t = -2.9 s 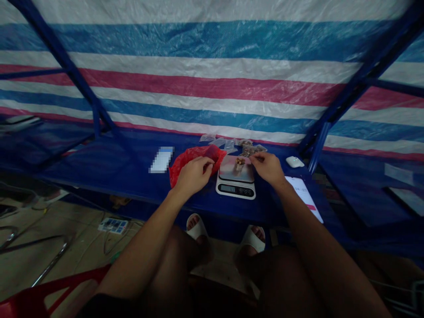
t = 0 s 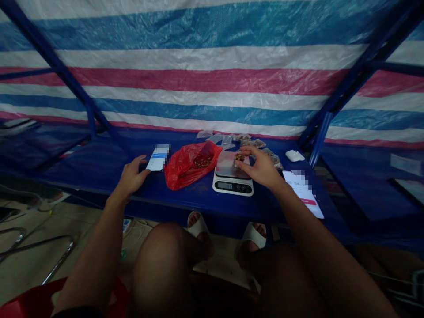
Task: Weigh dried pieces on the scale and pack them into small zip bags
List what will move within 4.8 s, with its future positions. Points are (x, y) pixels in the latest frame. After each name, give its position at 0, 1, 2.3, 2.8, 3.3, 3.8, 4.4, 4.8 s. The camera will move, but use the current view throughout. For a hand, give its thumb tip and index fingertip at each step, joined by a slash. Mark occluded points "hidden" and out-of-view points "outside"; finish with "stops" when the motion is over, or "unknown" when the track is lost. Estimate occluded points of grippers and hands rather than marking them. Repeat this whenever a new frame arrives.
left hand: (149, 170)/(147, 156) (155, 157)/(150, 154) (150, 156)/(152, 156) (151, 154)/(151, 155) (159, 154)/(167, 145) (151, 155)/(160, 150) (151, 170)/(154, 160) (150, 170)/(153, 162)

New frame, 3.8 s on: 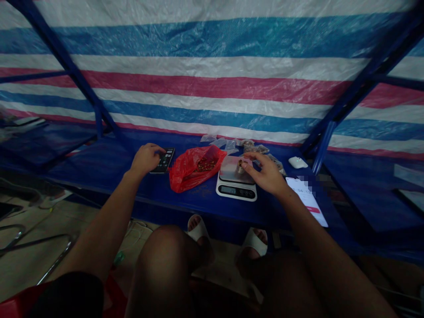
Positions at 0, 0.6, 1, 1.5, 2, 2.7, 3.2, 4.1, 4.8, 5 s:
left hand: (157, 156)/(165, 152) (156, 171)/(159, 161) (155, 171)/(158, 163) (153, 170)/(156, 165) (155, 170)/(157, 162) (153, 171)/(158, 166) (150, 174)/(157, 169) (148, 176)/(156, 172) (149, 169)/(156, 163) (160, 162)/(153, 153)

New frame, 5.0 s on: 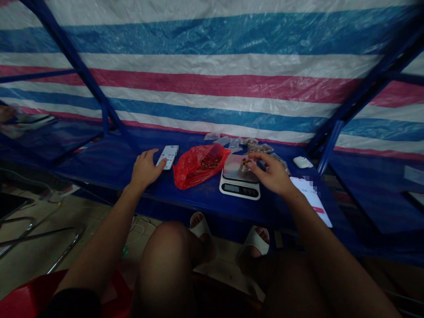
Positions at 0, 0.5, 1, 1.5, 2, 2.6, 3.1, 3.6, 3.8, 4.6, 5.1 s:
small clear zip bag: (234, 144) (234, 144) (234, 144) (234, 144) (236, 149) (236, 131) (227, 137) (230, 154) (228, 162) (234, 168) (236, 167)
small heap of brown dried pieces: (245, 163) (246, 162) (247, 163) (249, 162) (251, 163) (254, 163) (256, 164) (247, 167) stops
left hand: (164, 159)/(158, 150) (178, 155)/(163, 145) (184, 142)/(178, 136) (235, 141)/(243, 142) (235, 148)/(244, 150) (244, 126)/(246, 120) (223, 122)/(231, 125) (239, 158)/(235, 143) (235, 170)/(234, 151) (240, 177)/(245, 158) (244, 176)/(248, 159)
right hand: (247, 163)/(246, 157) (248, 163)/(247, 157) (244, 168)/(246, 155) (247, 167)/(248, 154) (248, 167)/(248, 155) (252, 168)/(253, 154) (252, 169)/(253, 160) (244, 172)/(245, 161) (242, 171)/(243, 162) (243, 173)/(239, 163) (245, 171)/(239, 164)

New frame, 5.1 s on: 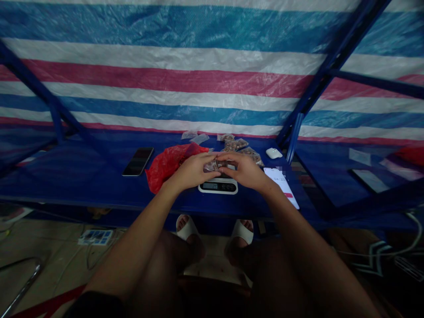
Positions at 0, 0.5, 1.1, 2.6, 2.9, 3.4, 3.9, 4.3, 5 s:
small clear zip bag: (211, 165) (214, 153) (211, 147) (208, 147) (206, 146) (219, 133) (220, 144) (217, 148) (217, 148)
small heap of brown dried pieces: (221, 164) (214, 156) (208, 152) (207, 151) (205, 150) (214, 148) (220, 146) (217, 149) (217, 149)
left hand: (220, 173)/(223, 156) (224, 161)/(219, 141) (221, 152)/(213, 134) (216, 148)/(213, 132) (213, 144)/(213, 131) (223, 126)/(225, 122) (222, 141)/(224, 141) (221, 137)/(221, 136) (173, 155)/(164, 145)
right hand: (220, 169)/(213, 162) (215, 154)/(220, 143) (211, 143)/(213, 138) (222, 166)/(218, 154) (226, 158)/(225, 152) (231, 156)/(229, 155) (231, 158)/(229, 157) (231, 158)/(229, 157) (228, 154)/(223, 153)

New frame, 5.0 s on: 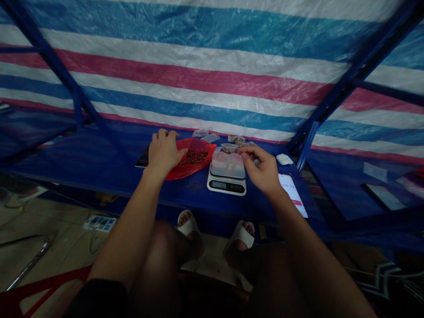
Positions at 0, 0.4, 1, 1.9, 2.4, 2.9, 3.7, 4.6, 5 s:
red plastic bag: (191, 158) (182, 155) (179, 153) (173, 163) (176, 167) (185, 168) (171, 163) stops
pinch of brown dried pieces: hidden hidden hidden hidden hidden hidden (227, 152) (230, 163) (229, 164)
left hand: (186, 151)/(177, 140) (171, 142)/(171, 143) (183, 135)/(181, 133) (171, 152)/(176, 148) (173, 154)/(179, 154) (181, 140)/(183, 132) (191, 153)/(199, 151) (195, 155)/(203, 155) (195, 155)/(201, 155)
right hand: (242, 154)/(236, 153) (199, 170)/(194, 163) (188, 179)/(184, 179) (182, 174)/(179, 164) (191, 161)/(187, 162) unknown

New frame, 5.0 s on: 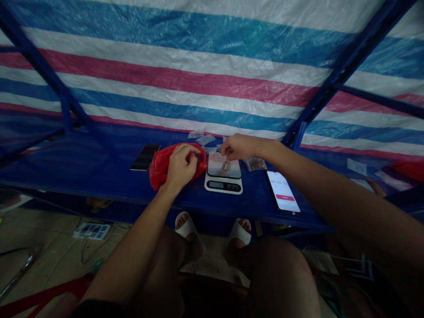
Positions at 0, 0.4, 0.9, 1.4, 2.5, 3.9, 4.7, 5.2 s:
red plastic bag: (169, 164) (169, 164) (169, 164) (171, 162) (175, 167) (180, 163) (174, 160) (174, 160)
pinch of brown dried pieces: hidden hidden hidden hidden hidden (190, 159) (214, 149) (226, 159)
left hand: (192, 156)/(199, 156) (192, 155)/(198, 155) (192, 155)/(198, 156) (190, 161)/(196, 161) (173, 156)/(160, 144) (173, 148)/(173, 143) (199, 181)/(202, 181) (199, 177)/(200, 176)
right hand: (229, 159)/(224, 160) (230, 161)/(223, 158) (231, 152)/(225, 153) (230, 158)/(226, 161) (191, 164)/(181, 169) (190, 160)/(189, 162) (216, 153)/(210, 154) (228, 160)/(222, 161)

